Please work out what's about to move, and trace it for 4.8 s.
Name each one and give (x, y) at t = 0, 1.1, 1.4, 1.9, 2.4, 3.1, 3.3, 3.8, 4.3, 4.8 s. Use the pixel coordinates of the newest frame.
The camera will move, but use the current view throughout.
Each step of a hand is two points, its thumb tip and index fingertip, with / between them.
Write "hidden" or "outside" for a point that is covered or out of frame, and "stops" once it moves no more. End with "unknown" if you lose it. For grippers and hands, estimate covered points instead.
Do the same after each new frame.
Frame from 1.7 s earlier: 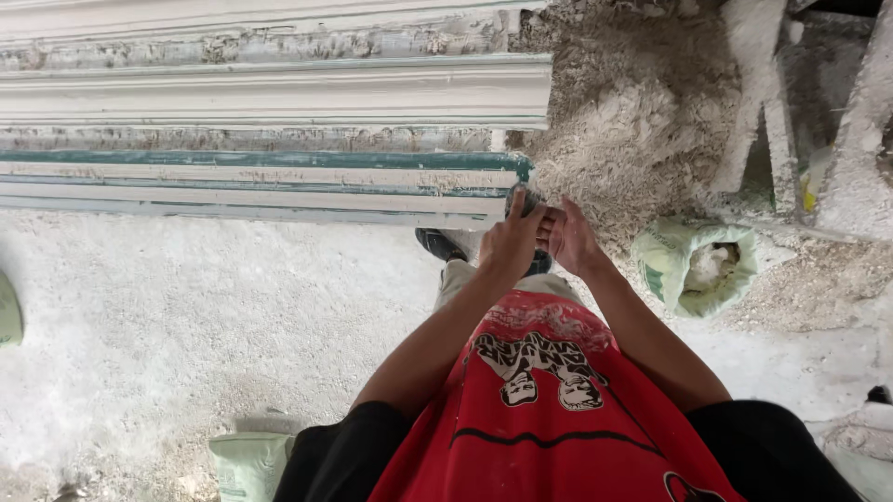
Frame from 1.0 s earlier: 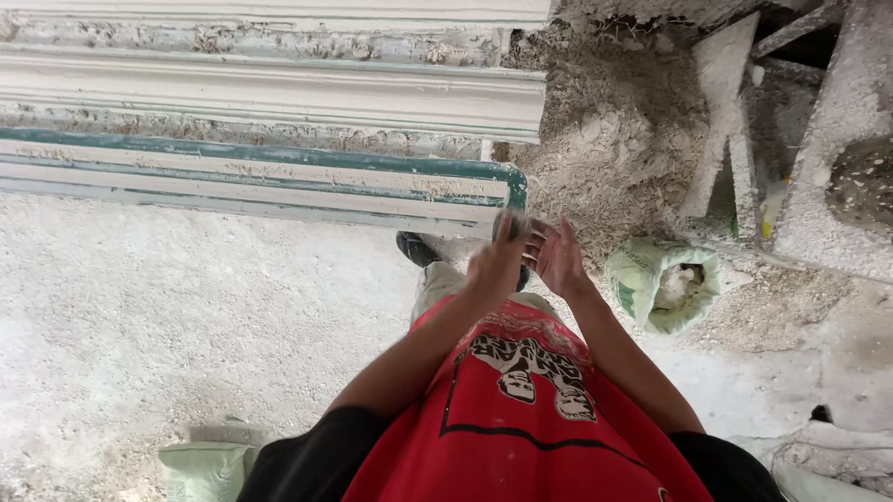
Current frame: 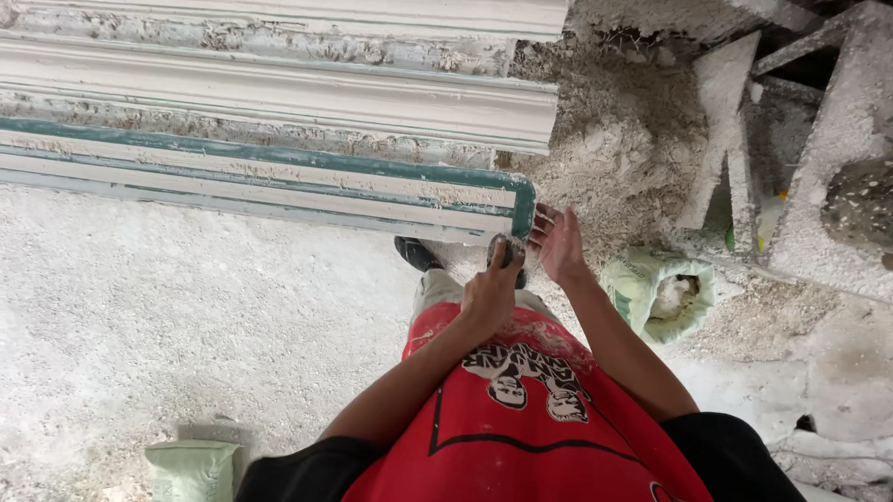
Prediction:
metal scraper with purple and yellow handle: (501, 261) (459, 226) (403, 279) (364, 278) (204, 319) (80, 322) (36, 334) outside outside outside
left hand: (510, 268)/(525, 239) (461, 252)/(478, 219) (413, 302)/(404, 265) (378, 291)/(357, 259) (208, 318)/(186, 312) (67, 305)/(68, 322) (22, 318)/(31, 338) outside outside outside
right hand: (570, 201)/(533, 202) (563, 176)/(528, 180) (545, 160)/(531, 181) (530, 247)/(545, 249) (282, 250)/(301, 257) (100, 283)/(104, 280) (61, 261)/(77, 258) outside outside outside

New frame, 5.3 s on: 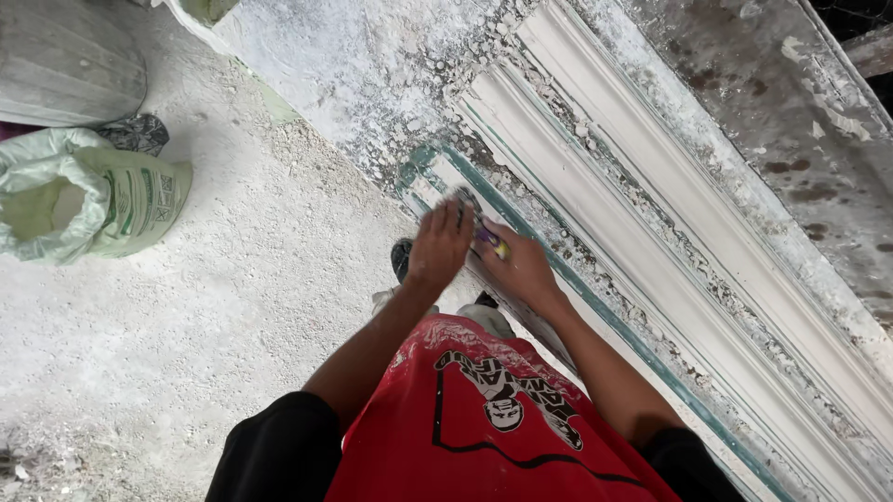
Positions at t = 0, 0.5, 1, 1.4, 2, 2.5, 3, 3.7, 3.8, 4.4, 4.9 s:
metal scraper with purple and yellow handle: (479, 227) (475, 224) (472, 228) (497, 273) (444, 221) (477, 241) (515, 284) (550, 326) (573, 345) (590, 359) (642, 404)
left hand: (463, 235)/(467, 207) (459, 227)/(464, 199) (458, 229)/(462, 200) (488, 282)/(491, 246) (409, 218)/(451, 239) (453, 238)/(470, 261) (494, 280)/(509, 305) (528, 316)/(539, 341) (553, 343)/(563, 365) (568, 346)/(576, 372) (624, 405)/(634, 417)
right hand: (487, 253)/(489, 225) (479, 247)/(484, 219) (474, 250)/(480, 223) (488, 306)/(505, 285) (502, 356)/(506, 337) (542, 395)/(546, 381) (548, 373)/(555, 378) (539, 369)/(537, 365) (538, 364)/(529, 362) (539, 414)/(531, 403) (628, 462)/(641, 472)

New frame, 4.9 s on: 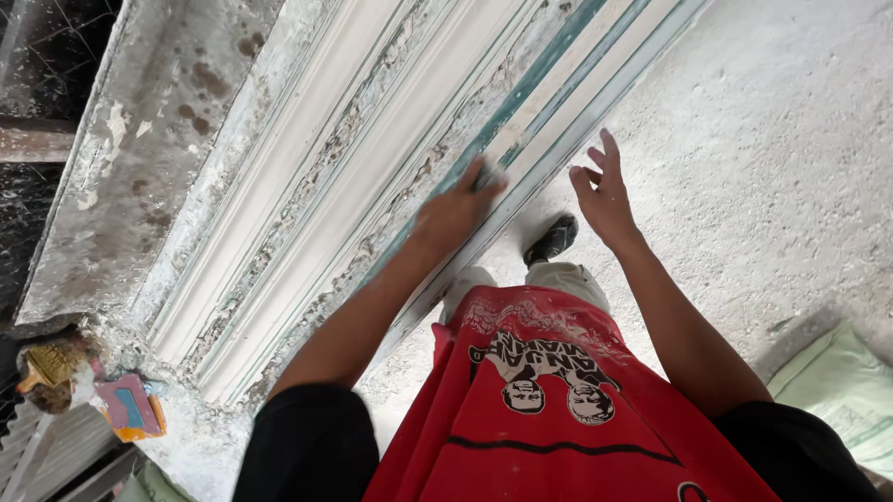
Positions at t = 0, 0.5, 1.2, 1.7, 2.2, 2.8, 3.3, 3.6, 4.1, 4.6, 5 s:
metal scraper with purple and yellow handle: (484, 180) (536, 119) (627, 10) (568, 78) outside outside outside outside outside outside outside
left hand: (482, 207)/(504, 184) (526, 151)/(555, 127) (607, 36)/(662, 9) (552, 108)/(593, 82) outside outside outside outside outside outside outside
right hand: (576, 172)/(606, 135) (552, 158)/(606, 106) (546, 156)/(614, 107) (542, 168)/(598, 127) (691, 83)/(687, 69) outside outside outside outside outside outside

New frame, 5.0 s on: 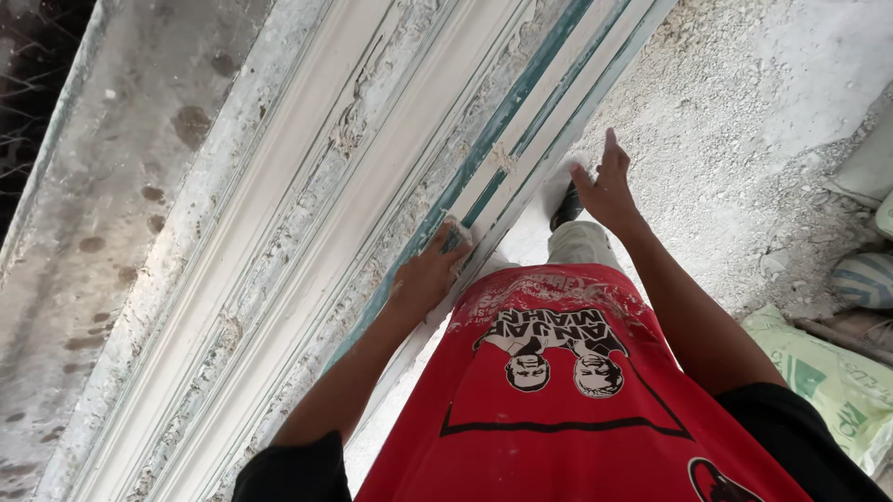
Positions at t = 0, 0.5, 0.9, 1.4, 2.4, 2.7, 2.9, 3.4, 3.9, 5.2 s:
metal scraper with purple and yellow handle: (449, 243) (541, 100) (469, 198) (590, 30) outside outside (584, 77) (506, 308) (452, 473) outside
left hand: (450, 270)/(472, 248) (533, 134)/(563, 105) (466, 227)/(491, 191) (580, 65)/(610, 42) (612, 15)/outside outside (606, 37)/(587, 35) (492, 306)/(500, 294) (431, 486)/(445, 454) outside
right hand: (573, 168)/(614, 129) (626, 56)/(661, 23) outside outside outside outside outside (496, 122)/(501, 134) (417, 417)/(420, 411) outside

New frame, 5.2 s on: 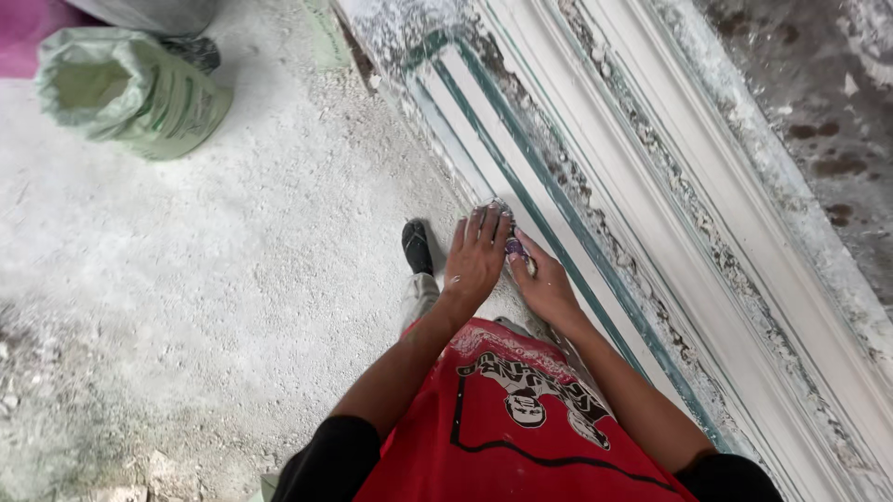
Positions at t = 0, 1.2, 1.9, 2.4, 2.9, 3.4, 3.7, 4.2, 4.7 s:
metal scraper with purple and yellow handle: (512, 243) (462, 191) (502, 238) (479, 209) (454, 168) (444, 161) (488, 228) (410, 190) (415, 201)
left hand: (499, 248)/(504, 209) (450, 195)/(455, 163) (489, 231)/(497, 204) (469, 205)/(473, 175) (447, 184)/(452, 149) (444, 172)/(444, 134) (476, 241)/(460, 207) (430, 190)/(425, 187) (405, 212)/(438, 190)
right hand: (512, 256)/(518, 229) (465, 205)/(470, 180) (497, 241)/(502, 213) (475, 215)/(480, 190) (453, 178)/(460, 154) (444, 172)/(452, 149) (482, 245)/(493, 233) (465, 311)/(476, 295) (500, 343)/(505, 334)

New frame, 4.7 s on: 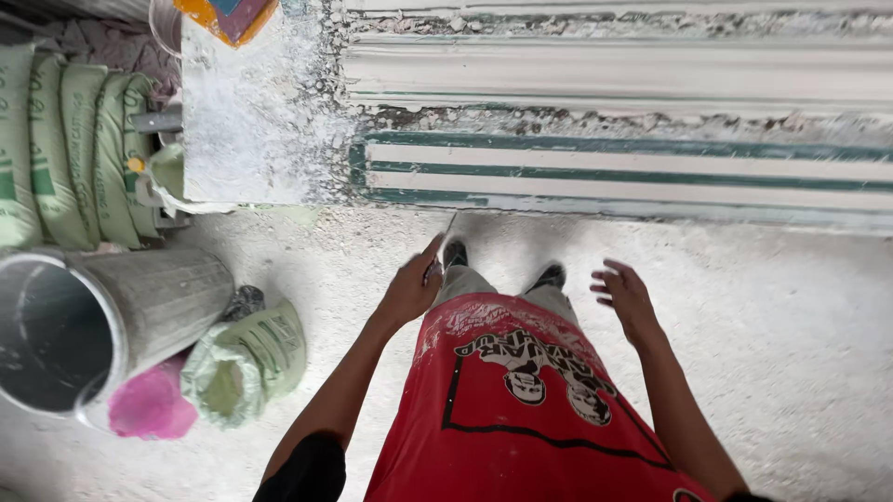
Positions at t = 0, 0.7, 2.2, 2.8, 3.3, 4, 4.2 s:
metal scraper with purple and yellow handle: (438, 255) (448, 211) (582, 215) (642, 207) (622, 206) (756, 227) (803, 236)
left hand: (441, 269)/(443, 231) (418, 219)/(460, 230) (544, 223)/(586, 231) (606, 212)/(648, 224) (579, 212)/(618, 225) (725, 243)/(763, 245) (771, 237)/(804, 254)
right hand: (607, 271)/(603, 260) (564, 226)/(561, 219) (601, 271)/(593, 270) (646, 274)/(641, 271) (676, 294)/(676, 283) (699, 262)/(697, 247) (706, 271)/(708, 258)

